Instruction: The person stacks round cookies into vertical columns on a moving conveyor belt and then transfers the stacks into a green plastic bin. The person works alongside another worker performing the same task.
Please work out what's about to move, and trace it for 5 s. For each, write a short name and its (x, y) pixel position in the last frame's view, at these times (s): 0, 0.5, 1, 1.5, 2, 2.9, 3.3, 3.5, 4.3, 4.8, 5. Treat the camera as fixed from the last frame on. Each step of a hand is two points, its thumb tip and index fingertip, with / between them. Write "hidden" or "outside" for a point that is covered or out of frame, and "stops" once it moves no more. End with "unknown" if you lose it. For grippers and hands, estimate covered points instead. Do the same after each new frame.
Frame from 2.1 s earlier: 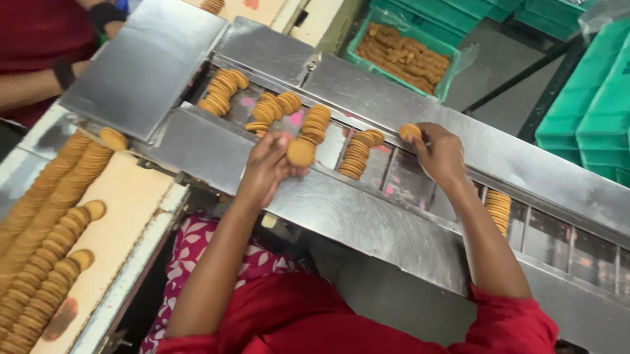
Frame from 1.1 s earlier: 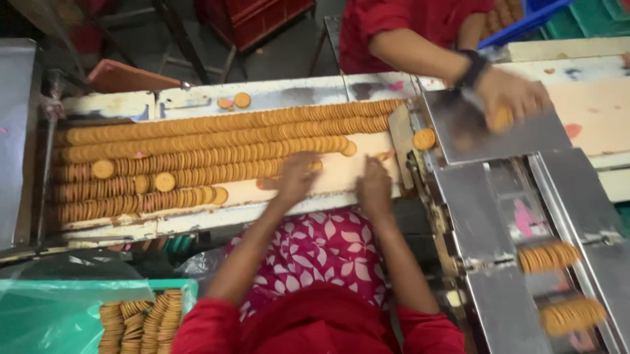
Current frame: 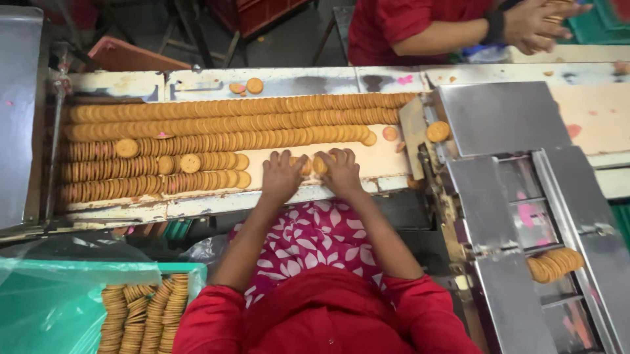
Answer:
short stack of round cookies: (293, 165) (513, 172) (555, 227) (568, 234) hidden hidden hidden hidden hidden hidden hidden
short stack of round cookies: (326, 163) (578, 207) (569, 274) outside outside hidden hidden hidden hidden hidden hidden
short stack of round cookies: hidden hidden hidden hidden (372, 128) (333, 143) (339, 145) (353, 147) (590, 242) (620, 281) (620, 281)
short stack of round cookies: hidden hidden hidden hidden (405, 131) (366, 143) (369, 147) (383, 156) (616, 349) outside outside
small bunch of round cookies: hidden hidden hidden hidden hidden hidden hidden hidden hidden (534, 266) (508, 281)
left hand: (305, 178)/(303, 155) (514, 191)/(521, 158) (566, 246)/(551, 217) (579, 250)/(566, 223) (379, 149)/(381, 132) (350, 160)/(343, 132) (352, 160)/(358, 135) (358, 162)/(361, 136) (566, 252)/(575, 222) (541, 276)/(548, 254) (490, 251)/(500, 262)
right hand: (318, 177)/(319, 154) (550, 216)/(576, 189) (581, 285)/(583, 254) outside (497, 228)/(507, 201) (363, 156)/(369, 134) (361, 159)/(365, 137) (368, 165)/(382, 142) outside/(584, 325) outside (532, 298)/(534, 283)

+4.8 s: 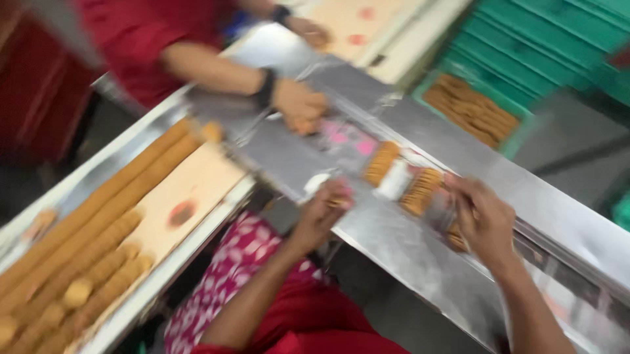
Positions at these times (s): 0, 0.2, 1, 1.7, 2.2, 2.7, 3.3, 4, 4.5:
small bunch of round cookies: (338, 201) (324, 234) hidden hidden hidden hidden hidden hidden hidden
short stack of round cookies: hidden hidden (137, 286) (164, 263) (374, 161) (383, 172) hidden hidden hidden
small bunch of round cookies: hidden hidden (107, 316) (150, 280) (164, 281) (179, 282) (133, 308) (110, 331) hidden
left hand: (345, 205)/(342, 181) (300, 220)/(321, 217) (111, 328)/(98, 316) (169, 281)/(148, 271) (162, 273)/(138, 263) (184, 286)/(175, 272) (127, 320)/(125, 302) (77, 353)/(64, 341) outside
right hand: (455, 201)/(448, 177) (337, 236)/(328, 225) (172, 274)/(160, 256) (175, 274)/(153, 259) (365, 184)/(366, 150) (379, 174)/(357, 144) (143, 315)/(124, 296) (114, 338)/(97, 326) outside/(60, 339)

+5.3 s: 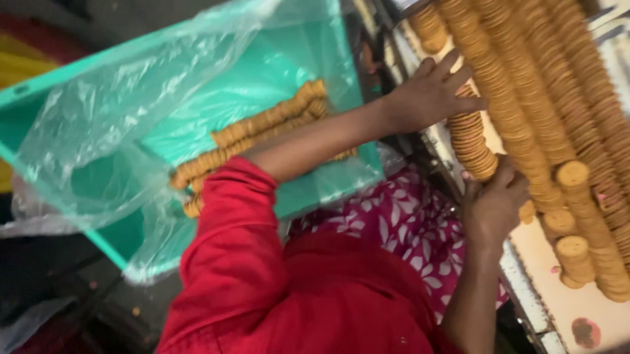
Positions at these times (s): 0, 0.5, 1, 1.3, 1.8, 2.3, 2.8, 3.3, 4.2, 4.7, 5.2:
long stack of round cookies: (470, 138) (233, 193) (223, 157) (223, 159) (206, 173) (214, 148) (214, 148) (214, 148) (214, 148) (214, 148) hidden
small bunch of round cookies: hidden hidden hidden hidden hidden (279, 195) (236, 201) (189, 222) (183, 214) (179, 209) hidden
clear plastic bin liner: (187, 128) (187, 128) (187, 128) (187, 128) (187, 128) (187, 128) (187, 128) (187, 128) (252, 111) (202, 127) (407, 141)
left hand: (452, 105)/(486, 100) (218, 211)/(210, 180) (215, 175)/(205, 150) (222, 173)/(207, 149) (223, 180)/(227, 158) (295, 207)/(291, 175) (258, 205)/(254, 186) (210, 215)/(199, 203) (206, 193)/(194, 189) (88, 124)/(86, 111) unknown
right hand: (463, 174)/(501, 152) (268, 200)/(262, 168) (251, 164)/(248, 137) (244, 164)/(238, 141) (247, 171)/(242, 147) (298, 195)/(293, 172) (302, 193)/(297, 173) (315, 193)/(307, 180) (364, 191)/(368, 162) (418, 209)/(423, 190) (514, 295)/(529, 286)

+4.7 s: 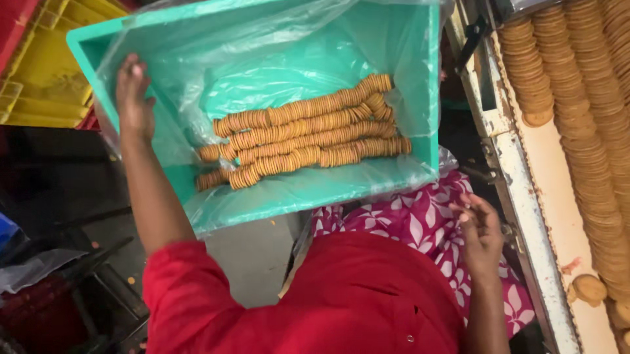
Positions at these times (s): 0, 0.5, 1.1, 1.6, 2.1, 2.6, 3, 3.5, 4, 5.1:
clear plastic bin liner: (276, 93) (441, 129) stops
right hand: (462, 217)/(470, 198) (546, 322)/(563, 315) outside (623, 342)/outside outside outside outside outside (612, 340)/outside (601, 323)/outside

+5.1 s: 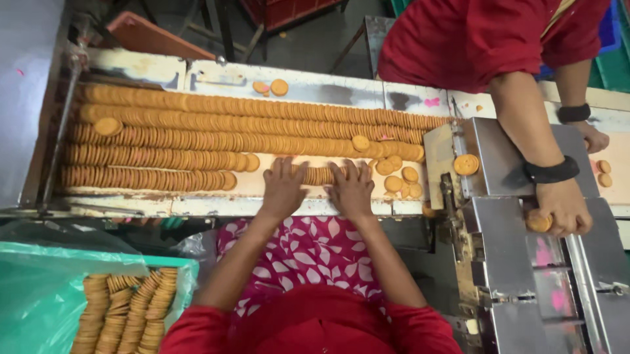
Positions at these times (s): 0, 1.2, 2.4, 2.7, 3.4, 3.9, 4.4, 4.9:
short stack of round cookies: (298, 176) outside outside outside hidden hidden hidden hidden
short stack of round cookies: (332, 176) outside outside hidden hidden hidden hidden hidden
short stack of round cookies: hidden hidden hidden hidden (357, 137) (355, 144) (559, 211) outside
short stack of round cookies: hidden hidden hidden hidden (378, 148) (375, 150) outside outside
left hand: (303, 192)/(303, 167) (556, 278)/(569, 251) (348, 196)/(345, 193) (313, 171)/(310, 164) (353, 156)/(350, 134) (361, 159)/(362, 134) (515, 213)/(515, 181) (596, 328)/(601, 290)
right hand: (328, 192)/(331, 166) outside/(575, 353) outside (401, 189)/(416, 169) (379, 163)/(386, 141) (366, 165)/(370, 142) (579, 212)/(614, 182) outside

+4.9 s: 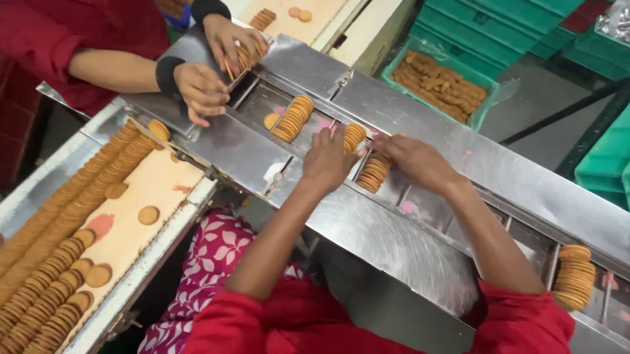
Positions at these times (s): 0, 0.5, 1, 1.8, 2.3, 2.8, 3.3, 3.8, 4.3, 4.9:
short stack of round cookies: (349, 139) (333, 217) hidden hidden hidden hidden hidden hidden hidden hidden
short stack of round cookies: (374, 170) (377, 249) hidden hidden hidden hidden hidden hidden hidden hidden
short stack of round cookies: hidden hidden (57, 344) outside (14, 347) (246, 115) (289, 147) (289, 147) hidden hidden
short stack of round cookies: hidden hidden (80, 306) (55, 338) (72, 289) (316, 125) (334, 145) (343, 198) hidden hidden
small bunch of round cookies: hidden hidden hidden hidden hidden hidden (266, 138) (133, 220) hidden hidden
short stack of round cookies: hidden hidden hidden hidden hidden hidden hidden (78, 273) (78, 273) (93, 277)
left hand: (357, 160)/(336, 132) (179, 254)/(195, 224) (107, 314)/(85, 303) outside (75, 315)/(39, 306) (271, 125)/(252, 104) (272, 140)/(262, 112) (121, 225)/(114, 207) (127, 259)/(110, 245) (112, 289)/(85, 277)
right hand: (395, 175)/(369, 152) (222, 229)/(200, 231) (111, 282)/(116, 263) (97, 334)/(71, 310) (101, 285)/(86, 255) (309, 149)/(299, 119) (349, 127)/(332, 105) (146, 221)/(136, 200) (132, 235)/(124, 225) (123, 274)/(97, 259)

